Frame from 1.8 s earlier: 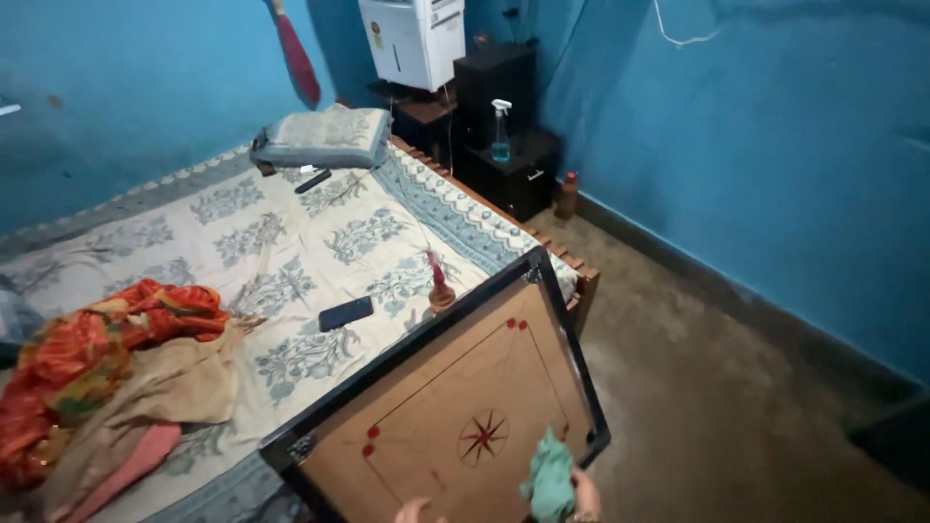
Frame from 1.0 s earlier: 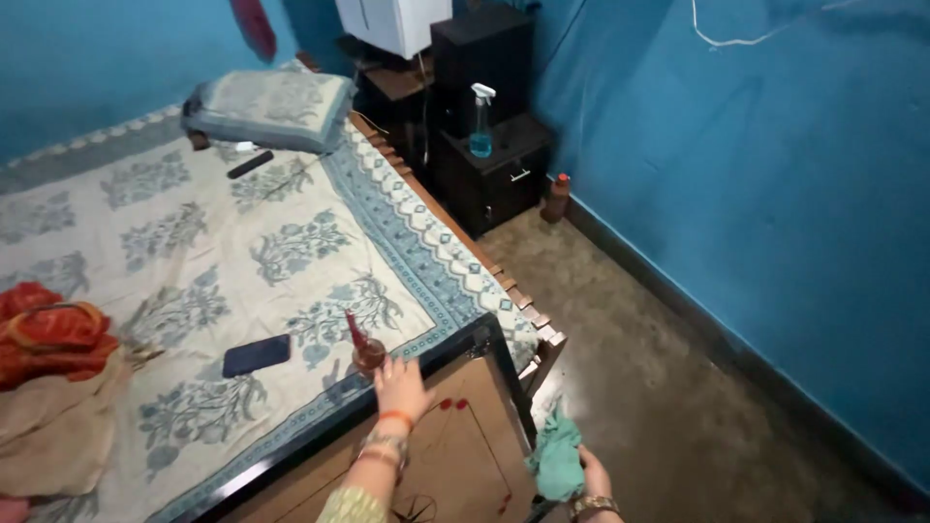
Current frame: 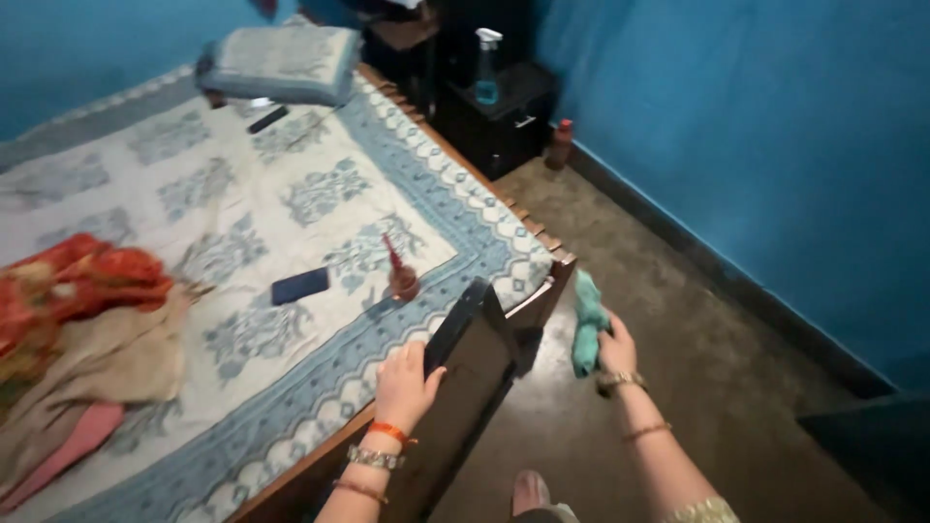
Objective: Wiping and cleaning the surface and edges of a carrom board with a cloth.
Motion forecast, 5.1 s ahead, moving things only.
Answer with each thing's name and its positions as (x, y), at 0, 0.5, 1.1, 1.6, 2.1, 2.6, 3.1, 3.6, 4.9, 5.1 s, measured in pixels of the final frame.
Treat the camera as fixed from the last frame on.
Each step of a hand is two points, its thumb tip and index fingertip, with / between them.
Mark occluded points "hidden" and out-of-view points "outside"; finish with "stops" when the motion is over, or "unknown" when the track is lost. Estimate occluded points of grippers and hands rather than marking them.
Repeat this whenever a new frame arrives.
wooden carrom board with black frame: (443, 407) outside outside outside outside (379, 502) (354, 482) (346, 491) (314, 481) (321, 466)
green cleaning cloth: (587, 325) (359, 406) (397, 446) (413, 516) (450, 472) (446, 428) (350, 438) (319, 466) (370, 397) (359, 385)
left hand: (442, 370)/(422, 353) outside outside outside outside outside outside outside outside outside
right hand: (598, 332)/(597, 309) (389, 410)/(364, 392) (412, 456)/(401, 422) outside/(397, 509) (460, 494)/(432, 462) (451, 442)/(435, 419) (367, 442)/(344, 426) (336, 461)/(319, 454) (383, 412)/(360, 378) (377, 395)/(350, 372)

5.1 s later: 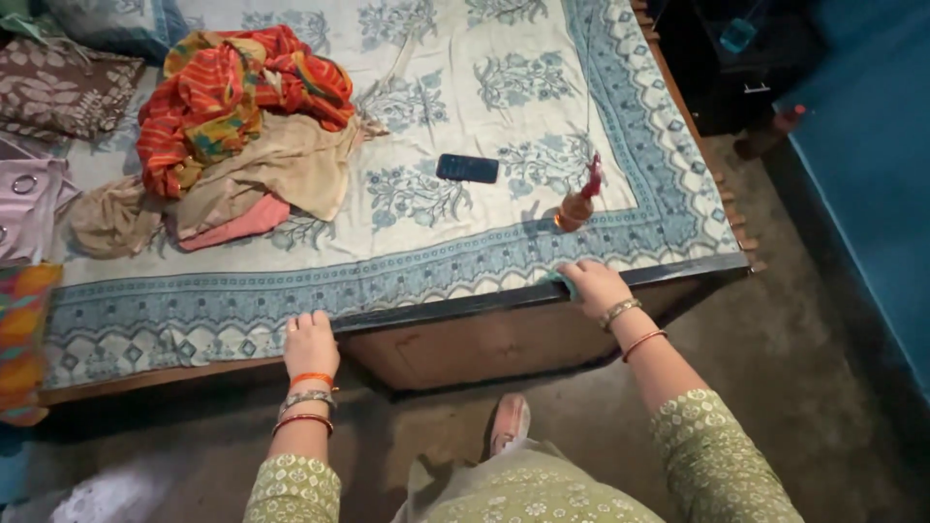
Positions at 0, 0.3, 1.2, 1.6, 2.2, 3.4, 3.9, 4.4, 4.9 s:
wooden carrom board with black frame: (509, 337) (514, 335) (507, 336) (517, 316) (479, 314) (489, 305) (493, 313) (529, 309) (552, 293)
green cleaning cloth: (564, 285) (566, 277) (555, 263) (314, 273) (346, 269) (388, 251) (505, 238) (517, 235) (655, 212)
left hand: (332, 338)/(324, 322) (338, 332)/(325, 315) (329, 356)/(288, 322) (325, 330)/(297, 290) (318, 306)/(311, 271) (327, 299)/(315, 278) (328, 301)/(319, 275) (478, 282)/(468, 248) (533, 264)/(518, 243)
right hand: (576, 301)/(561, 270) (575, 296)/(560, 264) (556, 289)/(546, 252) (331, 283)/(321, 272) (365, 286)/(353, 263) (400, 286)/(387, 257) (513, 279)/(504, 243) (517, 268)/(513, 241) (658, 248)/(650, 215)

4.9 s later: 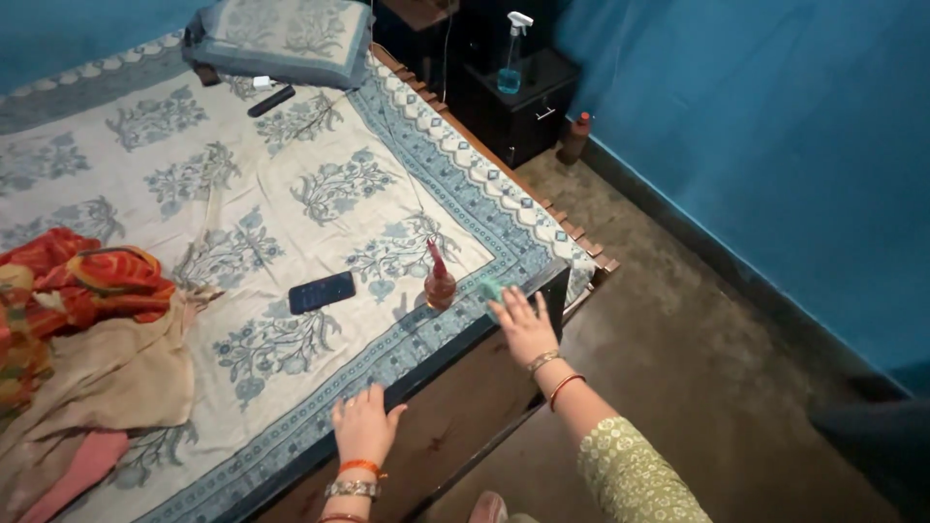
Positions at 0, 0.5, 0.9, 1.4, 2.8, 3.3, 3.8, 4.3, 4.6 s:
wooden carrom board with black frame: (443, 414) (439, 410) (439, 421) (441, 421) (404, 445) stops
green cleaning cloth: (494, 295) (552, 242) (556, 301) (525, 325) outside outside outside outside outside
left hand: (403, 407)/(378, 393) (400, 408)/(377, 388) (409, 415)/(378, 385) (399, 407)/(391, 379) outside outside outside outside outside
right hand: (513, 327)/(491, 300) (566, 279)/(557, 251) (552, 309)/(570, 286) (522, 333)/(531, 305) outside outside outside outside outside/(417, 515)

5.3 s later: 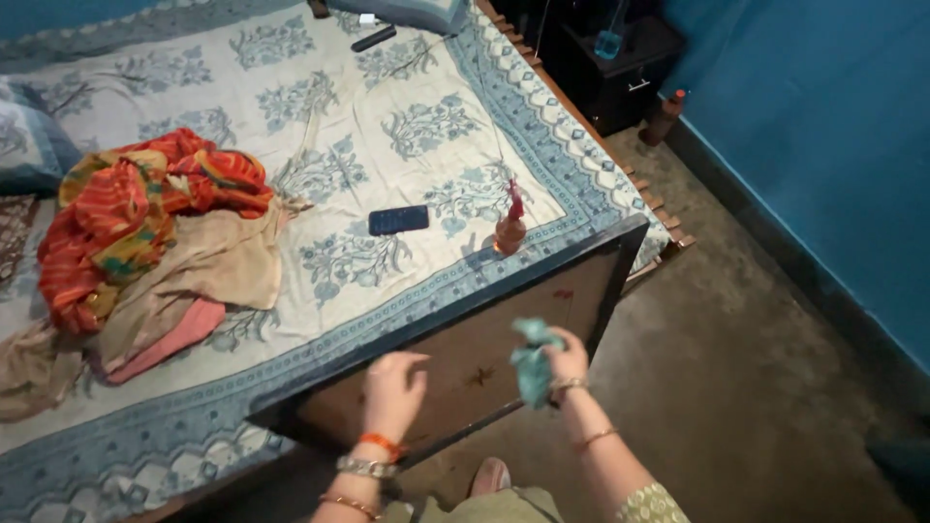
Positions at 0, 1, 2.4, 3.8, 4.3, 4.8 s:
wooden carrom board with black frame: (472, 353) (474, 341) (437, 361) (471, 312) (471, 313) (459, 335)
green cleaning cloth: (533, 360) (454, 340) (342, 422) (431, 340) (532, 292) (433, 331)
left hand: (421, 373)/(422, 359) (309, 382)/(292, 377) (270, 418)/(284, 411) (371, 344)/(363, 319) (372, 342)/(364, 318) (344, 363)/(354, 323)
right hand: (547, 347)/(550, 329) (471, 324)/(473, 318) (355, 410)/(338, 389) (446, 328)/(466, 317) (541, 281)/(556, 278) (437, 322)/(458, 313)

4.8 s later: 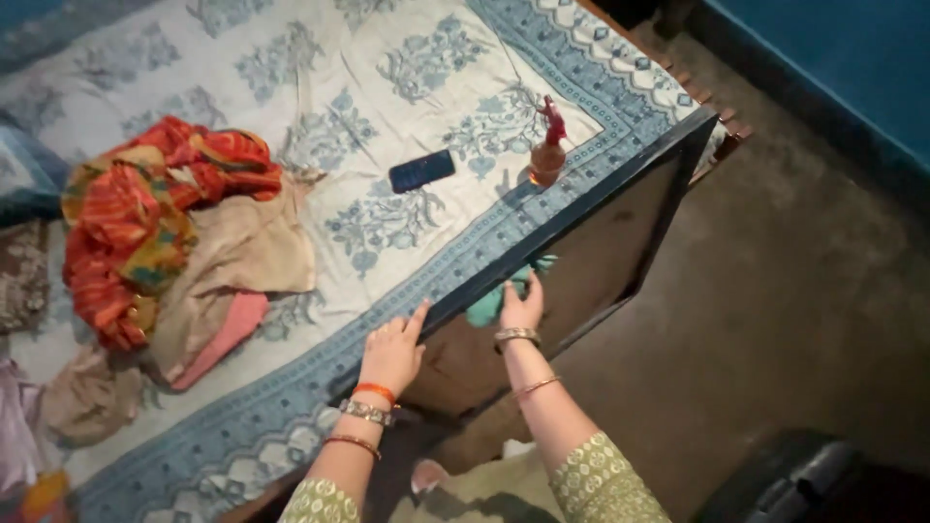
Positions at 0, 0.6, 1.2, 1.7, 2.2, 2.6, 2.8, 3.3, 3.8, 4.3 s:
wooden carrom board with black frame: (541, 298) (516, 324) (519, 316) (523, 316) (489, 322) (486, 322) (493, 321) (503, 311) (510, 302) (513, 311)
green cleaning cloth: (501, 293) (468, 353) (501, 301) (509, 345) (432, 340) (402, 364) (402, 379) (423, 353) (437, 361) (487, 315)
left hand: (419, 348)/(420, 303) (367, 390)/(352, 358) (368, 387)/(355, 360) (373, 389)/(358, 359) (368, 375)/(360, 349) (368, 373)/(360, 348) (373, 372)/(363, 350) (374, 380)/(378, 359) (374, 379)/(385, 334) (376, 382)/(382, 341)
right hand: (504, 283)/(525, 269) (473, 349)/(479, 327) (506, 312)/(506, 280) (518, 332)/(522, 317) (426, 343)/(452, 324) (383, 382)/(406, 361) (402, 383)/(415, 367) (392, 369)/(413, 351) (432, 364)/(438, 357) (457, 328)/(478, 315)

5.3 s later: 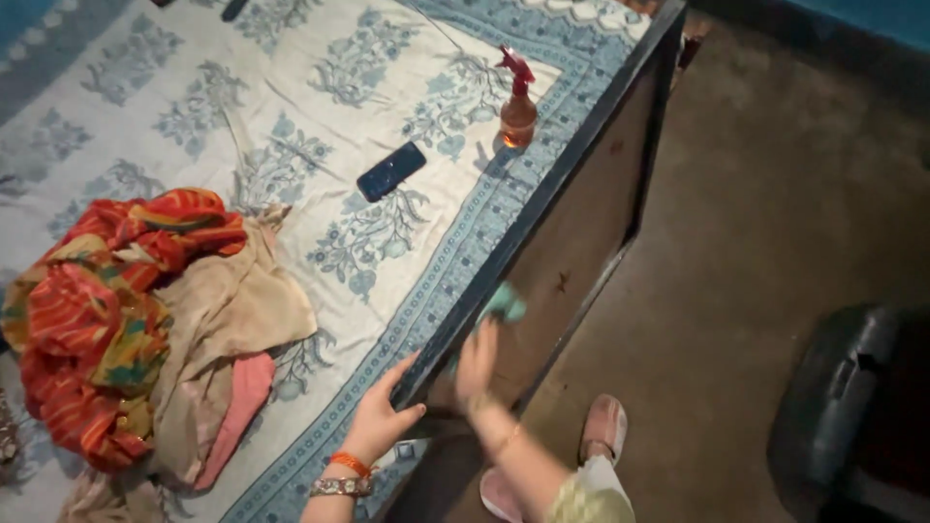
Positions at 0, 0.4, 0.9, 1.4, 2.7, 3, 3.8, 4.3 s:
wooden carrom board with black frame: (557, 261) (559, 252) (567, 245) (569, 244) (621, 136) (626, 133) (621, 147) (641, 127)
green cleaning cloth: (503, 304) (503, 344) (543, 254) (524, 261) (637, 142) (622, 123) (641, 110) outside
left hand: (422, 409)/(417, 356) (422, 404)/(415, 353) (423, 401)/(413, 352) (444, 370)/(414, 315) (578, 167)/(575, 124) (575, 173)/(572, 130) (570, 175)/(570, 129) (615, 105)/(613, 49)
right hand: (473, 332)/(485, 310) (505, 328)/(505, 323) (522, 271)/(532, 257) (500, 282)/(510, 266) (625, 145)/(626, 141) (602, 144)/(613, 131) (634, 123)/(642, 114) (673, 1)/outside

